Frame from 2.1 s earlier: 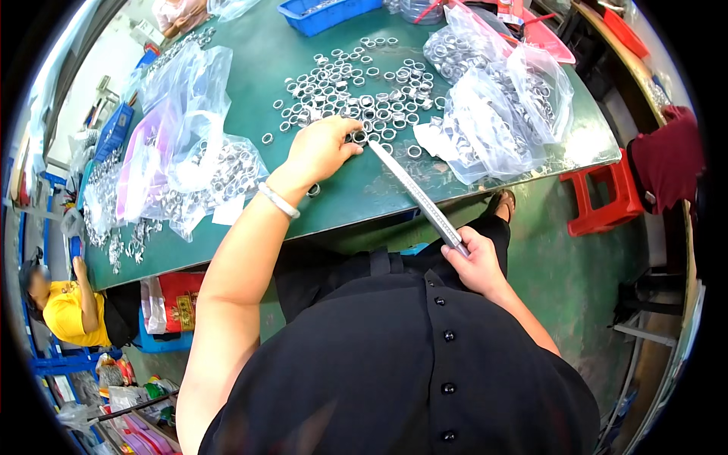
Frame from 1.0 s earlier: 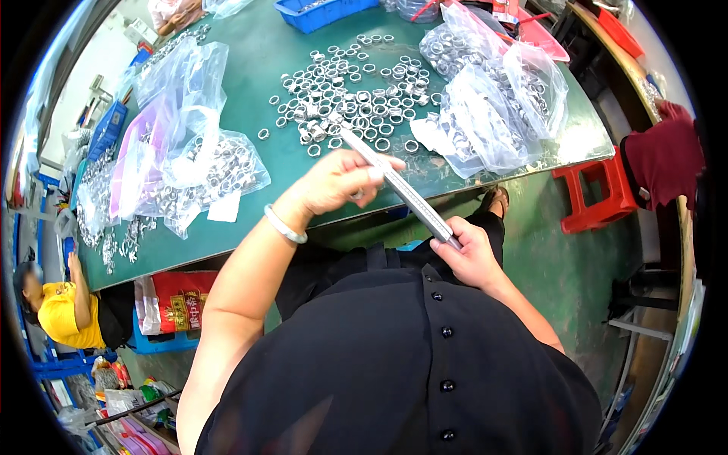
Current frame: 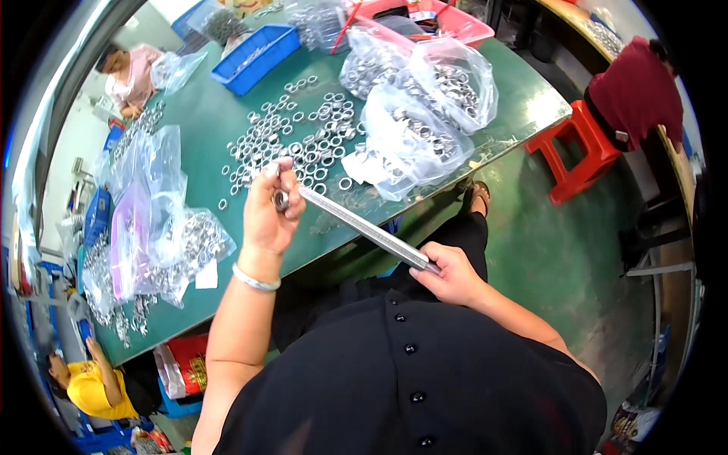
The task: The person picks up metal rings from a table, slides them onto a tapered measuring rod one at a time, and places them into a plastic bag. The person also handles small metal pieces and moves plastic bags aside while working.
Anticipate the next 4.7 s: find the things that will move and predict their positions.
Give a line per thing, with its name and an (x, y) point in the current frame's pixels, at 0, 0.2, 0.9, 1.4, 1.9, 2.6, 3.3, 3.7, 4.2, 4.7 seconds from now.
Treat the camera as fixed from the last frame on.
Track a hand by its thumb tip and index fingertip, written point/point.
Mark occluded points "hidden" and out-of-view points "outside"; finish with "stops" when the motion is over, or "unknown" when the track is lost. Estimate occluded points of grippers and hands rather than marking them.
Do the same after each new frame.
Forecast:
tapered metal ring-sizing rod: (369, 230) (415, 214) (464, 190) (401, 207) (376, 201) (353, 234) (331, 250) (323, 245) (322, 246) (345, 231)
silver metal ring: (276, 168) (353, 120) hidden hidden hidden hidden hidden hidden hidden hidden
silver metal ring: hidden hidden hidden hidden hidden (285, 210) (323, 255) (322, 252) (319, 253) (263, 177)
left hand: (271, 168)/(287, 161) (348, 108)/(363, 108) (436, 65)/(444, 59) (294, 186)/(298, 160) (298, 152)/(289, 145) (292, 219)/(288, 198) (324, 265)/(321, 238) (324, 262)/(323, 239) (327, 265)/(321, 242) (252, 174)/(265, 171)
right hand: (414, 271)/(422, 267) (447, 263)/(454, 260) (476, 252)/(484, 253) (433, 258)/(440, 256) (410, 254)/(418, 253) (399, 272)/(407, 266) (381, 282)/(386, 274) (375, 277)/(380, 269) (375, 277)/(379, 269) (390, 270)/(396, 263)

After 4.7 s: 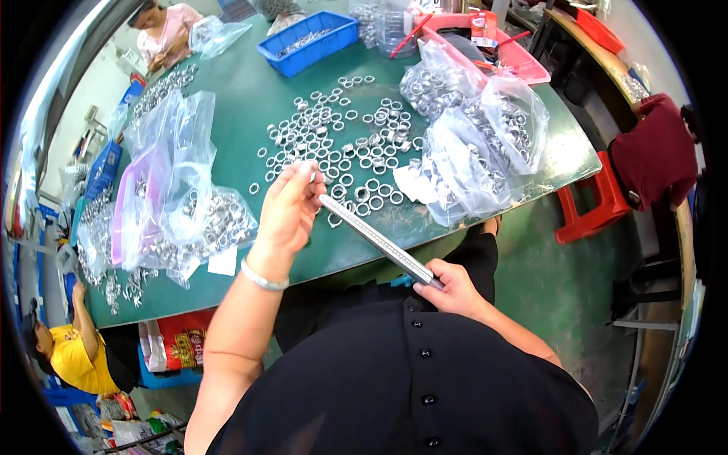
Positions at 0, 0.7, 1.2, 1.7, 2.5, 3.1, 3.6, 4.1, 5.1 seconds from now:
tapered metal ring-sizing rod: (381, 241) (415, 239) (402, 238) (396, 235) (393, 234) (372, 252) (350, 235) (352, 238) (377, 225)
silver metal ring: hidden hidden hidden hidden (294, 182) (311, 225) (357, 243) (359, 248) hidden
left hand: (302, 167)/(314, 166) (439, 26)/(440, 40) (308, 175)/(309, 156) (314, 224)/(317, 191) (298, 185)/(293, 179) (308, 234)/(296, 190) (354, 257)/(344, 206) (357, 260)/(348, 211) (283, 161)/(270, 147)
right hand: (418, 287)/(425, 281) (441, 288)/(448, 284) (431, 286)/(439, 283) (425, 284)/(435, 280) (421, 284)/(430, 281) (413, 289)/(419, 283) (396, 280)/(403, 273) (398, 280)/(403, 275) (411, 273)/(419, 270)

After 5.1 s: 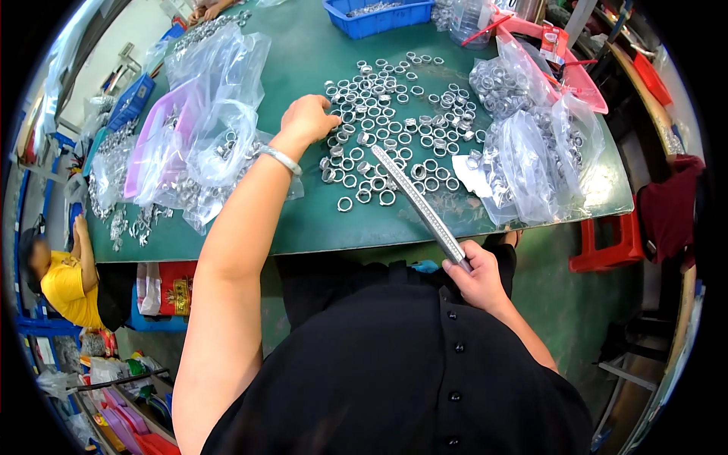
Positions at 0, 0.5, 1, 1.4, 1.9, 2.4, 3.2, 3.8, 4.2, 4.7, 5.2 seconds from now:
tapered metal ring-sizing rod: (423, 207) (421, 203) (416, 207) (414, 209) (407, 204) (406, 206) (406, 211) (408, 208) (413, 199) (415, 195) (417, 193)
silver metal ring: hidden (351, 116) (368, 141) (374, 165) (409, 206) (407, 208) (411, 215) (415, 216) (416, 201) (415, 192) (418, 190)
left hand: (337, 120)/(324, 103) (355, 119)/(345, 117) (359, 142)/(366, 151) (369, 161)/(376, 143) (407, 218)/(413, 195) (405, 223)/(411, 197) (409, 230)/(412, 208) (416, 230)/(419, 209) (412, 213)/(415, 199) (409, 201)/(418, 192) (411, 196)/(422, 189)
right hand: (447, 263)/(455, 262) (446, 260)/(453, 259) (444, 262)/(451, 259) (444, 264)/(451, 261) (439, 260)/(446, 256) (438, 259)/(445, 257) (438, 261)/(444, 258) (435, 266)/(441, 262) (435, 264)/(440, 262) (433, 260)/(438, 256) (435, 260)/(442, 255)

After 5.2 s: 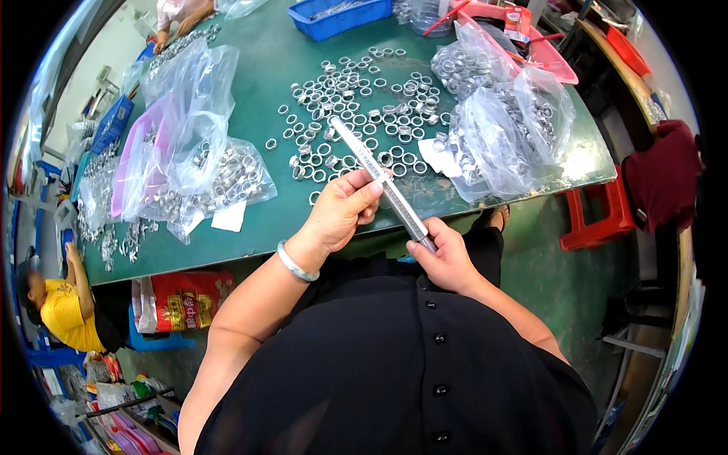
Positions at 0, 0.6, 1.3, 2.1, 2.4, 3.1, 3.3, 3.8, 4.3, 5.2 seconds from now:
tapered metal ring-sizing rod: (386, 182) (422, 206) (424, 212) (398, 193) (393, 189) (381, 180) (378, 183) (387, 188) (393, 185) (384, 183)
silver metal ring: (383, 177) (444, 73) hidden hidden hidden hidden hidden hidden hidden hidden
silver metal ring: hidden hidden hidden (317, 117) (334, 119) (386, 184) (382, 187) (283, 123) hidden hidden
silver metal ring: hidden hidden hidden hidden hidden hidden hidden hidden (312, 104) (388, 187)
left hand: (377, 184)/(388, 176) (444, 74)/(442, 69) (485, 26)/(487, 17) (320, 126)/(316, 113) (330, 120)/(339, 110) (377, 193)/(371, 135) (375, 195)/(370, 138) (283, 109)/(291, 101) (316, 106)/(314, 108) (379, 194)/(379, 150)
right hand: (411, 246)/(418, 240) (441, 264)/(448, 259) (444, 267)/(450, 261) (427, 249)/(432, 245) unknown

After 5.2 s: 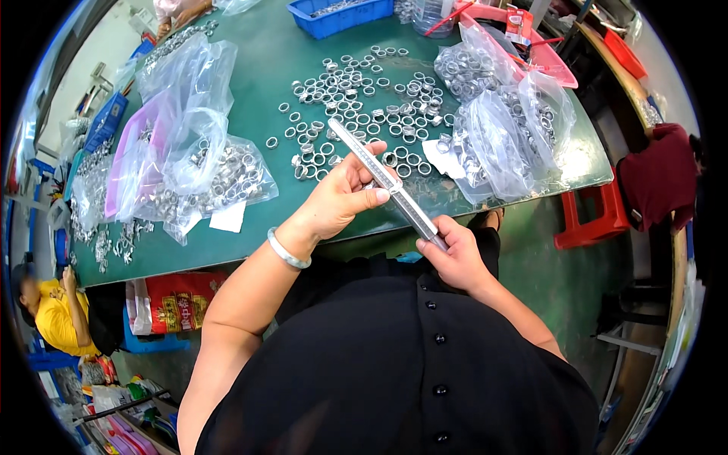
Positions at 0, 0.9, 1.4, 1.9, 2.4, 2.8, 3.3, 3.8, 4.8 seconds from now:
tapered metal ring-sizing rod: (389, 183) (411, 192) (423, 189) (418, 189) (420, 190) (418, 189) (411, 183) (399, 171) (413, 178)
silver metal ring: (395, 188) (279, 134) hidden hidden hidden hidden hidden hidden hidden
silver metal ring: hidden hidden hidden hidden hidden (326, 82) (376, 133) (402, 172) (383, 126)
left hand: (387, 194)/(385, 150) (274, 114)/(281, 112) (314, 103)/(319, 93) (315, 98)/(325, 79) (329, 89)/(329, 82) (331, 87)/(329, 75) (373, 138)/(378, 90) (394, 184)/(398, 118) (385, 134)/(381, 90)
right hand: (421, 243)/(429, 240) (434, 251)/(440, 248) (443, 249)/(447, 246) (440, 247)/(444, 244) (441, 246)/(447, 243) (441, 246)/(447, 243) (439, 245)/(443, 242) (432, 236)/(438, 232) (439, 240)/(445, 237)

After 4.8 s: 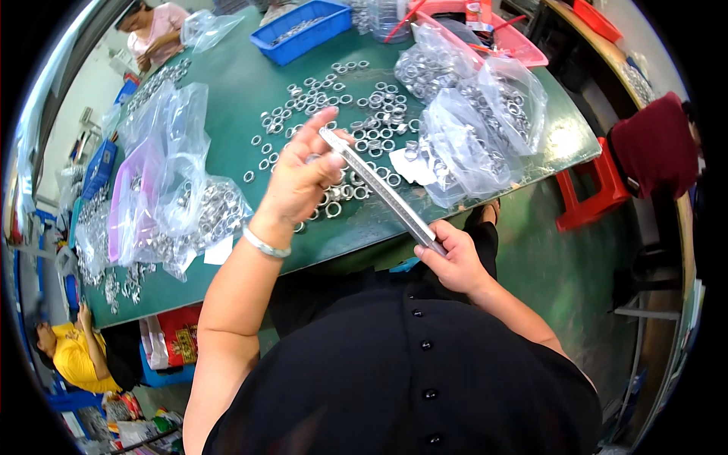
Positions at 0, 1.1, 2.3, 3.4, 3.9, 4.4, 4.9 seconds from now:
tapered metal ring-sizing rod: (384, 191) (423, 215) (411, 214) (415, 210) (415, 210) (419, 209) (424, 208)
left hand: (341, 157)/(335, 112) (454, 36)/(455, 37) (300, 98)/(304, 89) (361, 74)/(369, 63) (338, 106)/(349, 103) (358, 73)/(353, 68) (376, 118)/(375, 108)
right hand: (419, 248)/(425, 244) (448, 270)/(452, 264) (438, 267)/(444, 263) (440, 265)/(448, 260) (442, 262)/(448, 258) (444, 261)/(450, 258) (449, 260)/(455, 257)

